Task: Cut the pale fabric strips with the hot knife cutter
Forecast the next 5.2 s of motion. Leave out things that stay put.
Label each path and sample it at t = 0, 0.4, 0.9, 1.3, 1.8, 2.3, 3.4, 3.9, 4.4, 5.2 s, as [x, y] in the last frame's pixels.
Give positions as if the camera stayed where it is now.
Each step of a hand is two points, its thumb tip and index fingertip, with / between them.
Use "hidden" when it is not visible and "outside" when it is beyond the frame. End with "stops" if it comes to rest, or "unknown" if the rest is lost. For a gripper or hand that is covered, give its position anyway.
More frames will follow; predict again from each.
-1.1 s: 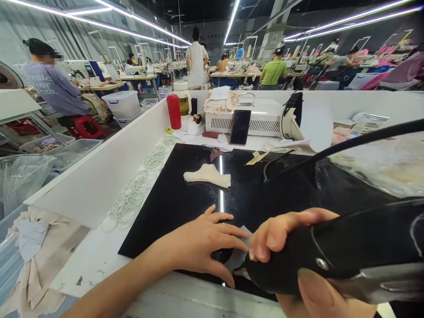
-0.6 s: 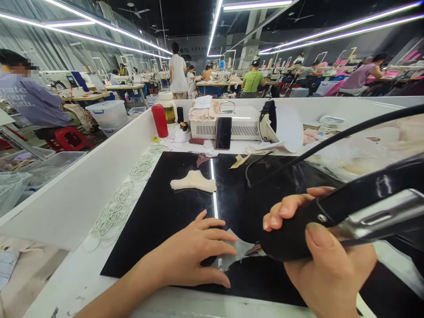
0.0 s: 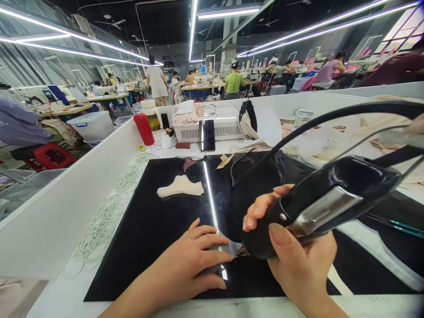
black hot knife cutter: [318, 208] [314, 206] [319, 207] [334, 206] [307, 180] [326, 160] stops
translucent pale fabric piece: [227, 251] [227, 252] [230, 252] [231, 252] [220, 251] [210, 240] [183, 186] [185, 187] hidden hidden
left hand: [226, 291]/[235, 262] [223, 290]/[234, 264] [222, 289]/[233, 264] [221, 288]/[234, 265] [208, 243]/[212, 236] [210, 234]/[202, 232] [183, 183]/[181, 176] [187, 196]/[191, 193] [259, 253]/[263, 263] [290, 270]/[300, 257]
right hand: [270, 219]/[278, 194] [270, 216]/[279, 196] [278, 214]/[289, 196] [289, 211]/[300, 194] [292, 201]/[287, 187] [223, 231]/[213, 211] [190, 187]/[190, 184] unknown

